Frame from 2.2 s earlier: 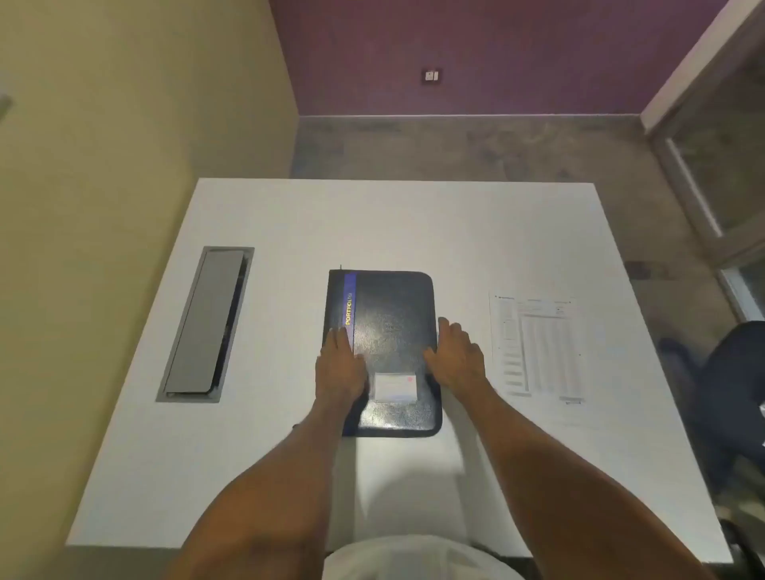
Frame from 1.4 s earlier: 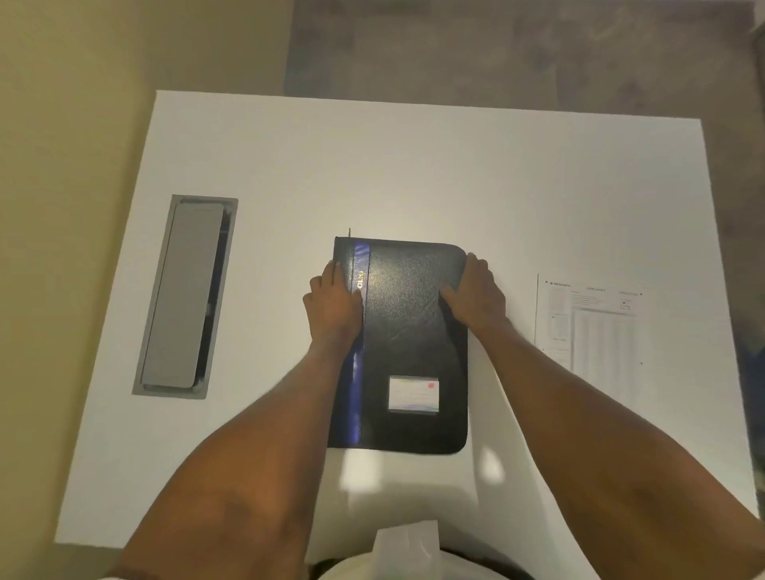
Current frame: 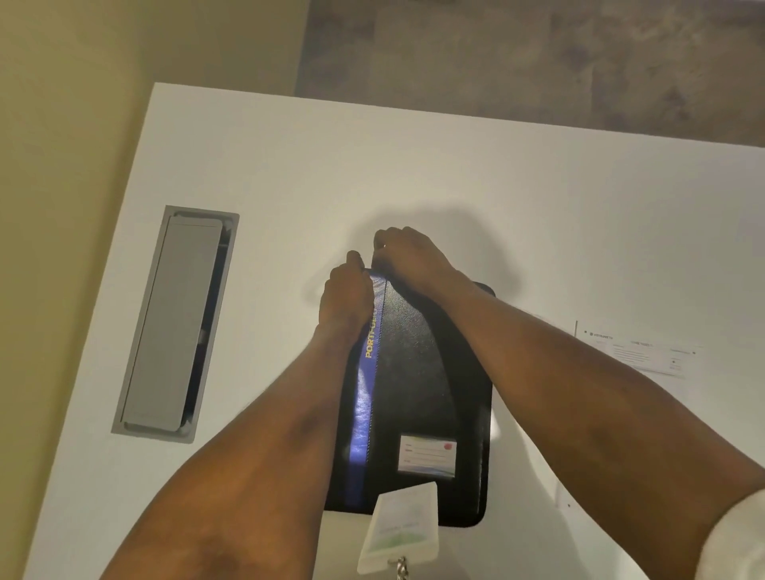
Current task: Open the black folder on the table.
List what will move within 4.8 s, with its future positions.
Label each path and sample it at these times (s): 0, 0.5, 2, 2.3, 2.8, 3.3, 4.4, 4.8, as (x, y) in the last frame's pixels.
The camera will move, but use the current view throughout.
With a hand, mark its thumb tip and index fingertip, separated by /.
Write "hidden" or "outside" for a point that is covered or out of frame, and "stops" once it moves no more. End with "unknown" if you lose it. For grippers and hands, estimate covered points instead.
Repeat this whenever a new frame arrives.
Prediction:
left hand: (355, 273)/(357, 275) (361, 273)/(364, 271) (507, 403)/(472, 327) (502, 403)/(474, 332) (505, 398)/(476, 333) (506, 392)/(477, 326) (497, 367)/(478, 316) (489, 367)/(471, 322)
right hand: (379, 265)/(385, 265) (392, 266)/(387, 273) (510, 319)/(498, 318) (515, 334)/(504, 335) (508, 411)/(500, 407) (498, 499)/(499, 489) (355, 538)/(366, 522) (344, 525)/(337, 524)

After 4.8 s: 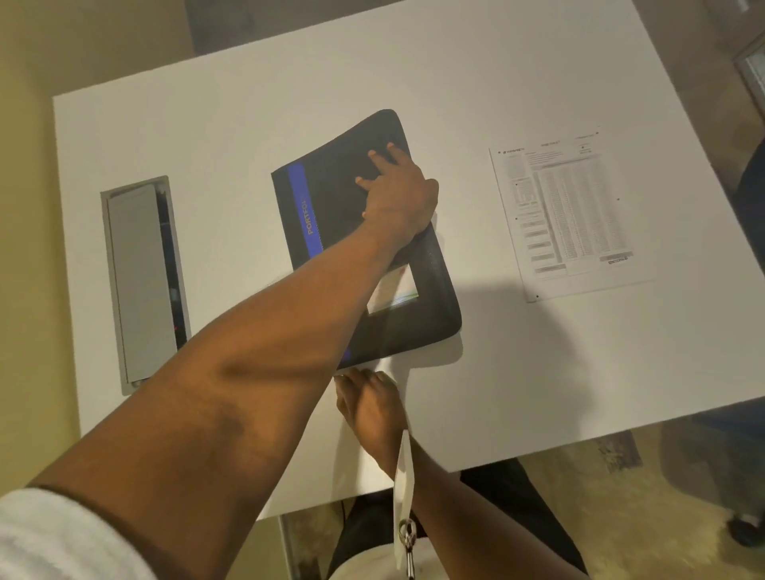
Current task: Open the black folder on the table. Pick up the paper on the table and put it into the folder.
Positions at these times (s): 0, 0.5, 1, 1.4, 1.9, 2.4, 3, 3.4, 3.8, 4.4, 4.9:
black zippered portfolio folder: (368, 245) (362, 255) (314, 269) (285, 283) (297, 287) (288, 284) stops
left hand: (412, 191)/(387, 166) (354, 161)/(342, 160) (174, 197)/(187, 181) (105, 277)/(102, 270) (194, 317)/(171, 314) (209, 324)/(168, 305) (380, 268)/(340, 245) (505, 212)/(460, 196) (549, 217)/(504, 207) (542, 206)/(508, 223) (526, 217)/(531, 214)
right hand: (349, 386)/(345, 391) (431, 344)/(420, 327) (421, 323)/(406, 283) (416, 324)/(406, 287) (418, 330)/(406, 290) (416, 322)/(408, 283) (494, 257)/(504, 203) (586, 210)/(605, 174) (608, 198)/(625, 177) (607, 202)/(635, 171) (616, 203)/(632, 175)

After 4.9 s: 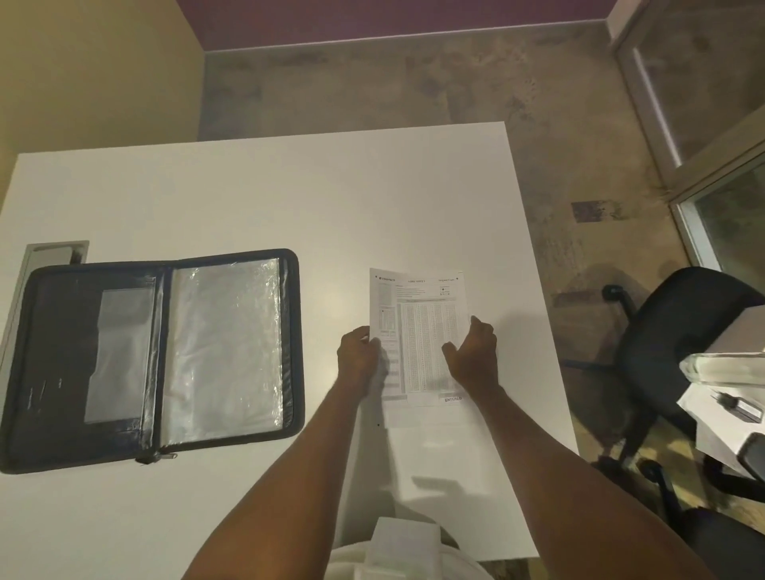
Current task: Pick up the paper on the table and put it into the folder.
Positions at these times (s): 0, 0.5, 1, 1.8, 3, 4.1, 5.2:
printed white paper sheets: (421, 346) (405, 324) (398, 304) (399, 302) (270, 346) (264, 265) (221, 159)
left hand: (372, 345)/(382, 341) (352, 323)/(357, 310) (367, 305)/(367, 283) (367, 312)/(362, 297) (211, 356)/(228, 341) (168, 277)/(167, 281) (181, 273)/(184, 273)
right hand: (450, 348)/(473, 324) (432, 320)/(428, 303) (431, 310)/(433, 298) (419, 317)/(429, 301) (298, 345)/(298, 326) (276, 266)/(281, 260) (240, 169)/(244, 156)

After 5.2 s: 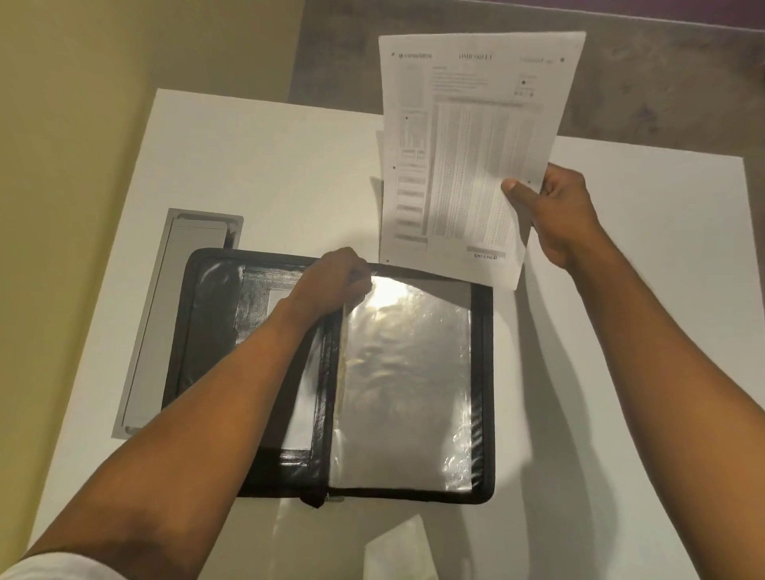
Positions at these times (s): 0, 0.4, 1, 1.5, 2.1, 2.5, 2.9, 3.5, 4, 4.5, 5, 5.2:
printed white paper sheets: (470, 161) (480, 155) (457, 157) (411, 164) (396, 206) (397, 219) (399, 227) (402, 229) (400, 232) (402, 238) stops
left hand: (366, 285)/(367, 283) (370, 281)/(371, 286) (377, 282)/(382, 282) (376, 287)/(375, 284) (407, 294)/(401, 289) (460, 294)/(449, 295) (456, 295)/(458, 290) (467, 294)/(474, 289) (460, 327)/(470, 304) (461, 295)/(474, 294) (460, 288)/(471, 290) (463, 288)/(471, 289)
right hand: (507, 184)/(505, 166) (514, 178)/(512, 158) (500, 174)/(497, 156) (457, 170)/(449, 156) (434, 211)/(427, 201) (433, 220)/(429, 211) (434, 225)/(432, 217) (433, 223)/(433, 222) (429, 221)/(437, 225) (435, 223)/(446, 228) (436, 232)/(444, 226) (434, 231)/(452, 235)

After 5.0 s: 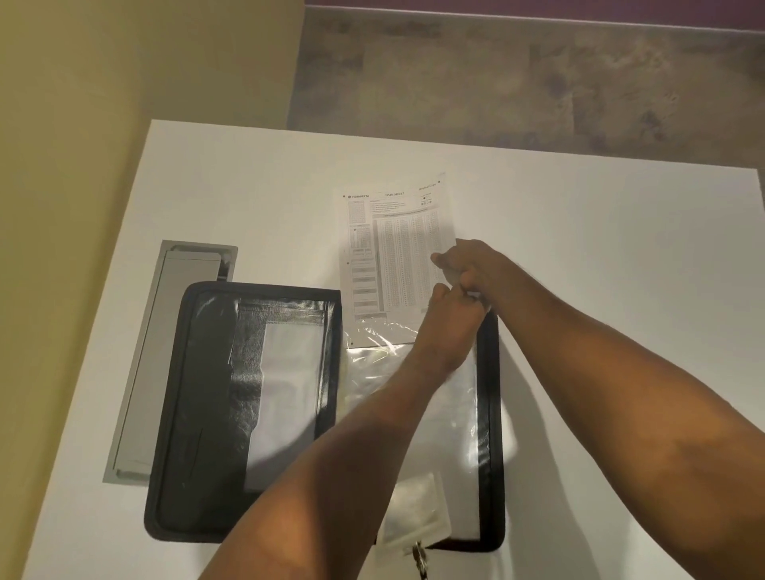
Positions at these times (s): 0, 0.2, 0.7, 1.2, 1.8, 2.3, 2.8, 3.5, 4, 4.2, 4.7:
printed white paper sheets: (400, 265) (402, 269) (403, 284) (407, 304) (405, 347) (408, 363) (408, 398) (407, 419) (411, 425) (409, 426) (408, 433)
left hand: (462, 318)/(473, 320) (465, 318)/(474, 320) (469, 309)/(473, 315) (465, 322)/(472, 328) (465, 318)/(473, 319) (462, 315)/(468, 322) (469, 316)/(475, 316) (394, 314)/(397, 306) (380, 321)/(377, 330) (381, 311)/(376, 321) (380, 309)/(379, 311)
right hand: (435, 258)/(444, 250) (433, 257)/(453, 259) (461, 292)/(465, 291) (457, 257)/(471, 258) (466, 300)/(475, 298) (465, 288)/(453, 286) (487, 313)/(460, 317) (459, 321)/(464, 323) (463, 327)/(469, 326) (462, 327)/(470, 327) (467, 324)/(476, 330)

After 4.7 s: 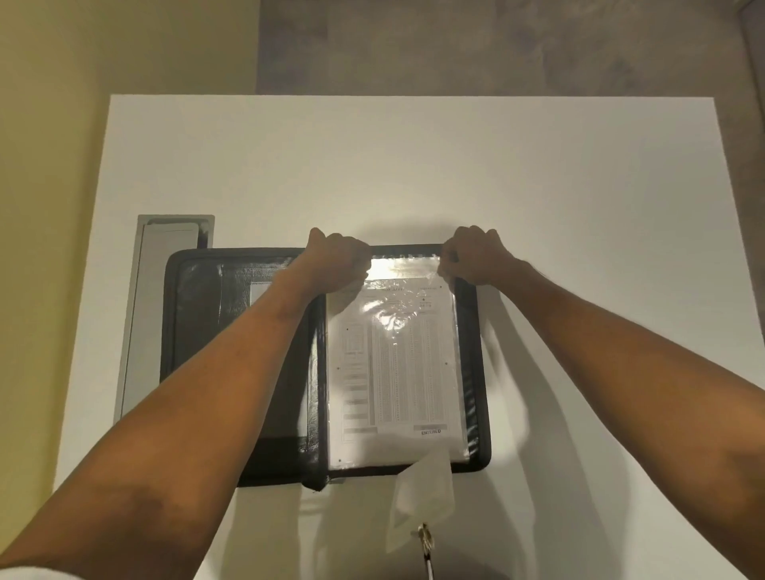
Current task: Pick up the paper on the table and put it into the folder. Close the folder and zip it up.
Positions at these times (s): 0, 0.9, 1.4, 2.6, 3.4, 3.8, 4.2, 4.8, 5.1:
black zippered portfolio folder: (322, 364) (322, 370) (322, 370) (343, 431) (422, 449) (425, 385) (422, 369) (431, 386) (430, 377)
printed white paper sheets: (394, 370) (418, 391) (418, 391) (418, 391) (418, 391) hidden hidden hidden hidden
left hand: (359, 260)/(358, 263) (382, 366)/(382, 327) (271, 321)/(252, 285) (201, 295)/(188, 285) (401, 339)/(394, 301) (466, 388)/(454, 338) (474, 400)/(466, 355) (354, 473)/(359, 461) (342, 514)/(345, 495)
right hand: (444, 267)/(452, 271) (402, 434)/(414, 395) (440, 455)/(457, 415) (325, 464)/(360, 403) (418, 474)/(408, 436) (488, 414)/(515, 378) (487, 408)/(503, 383) (428, 506)/(423, 500) (382, 530)/(381, 504)

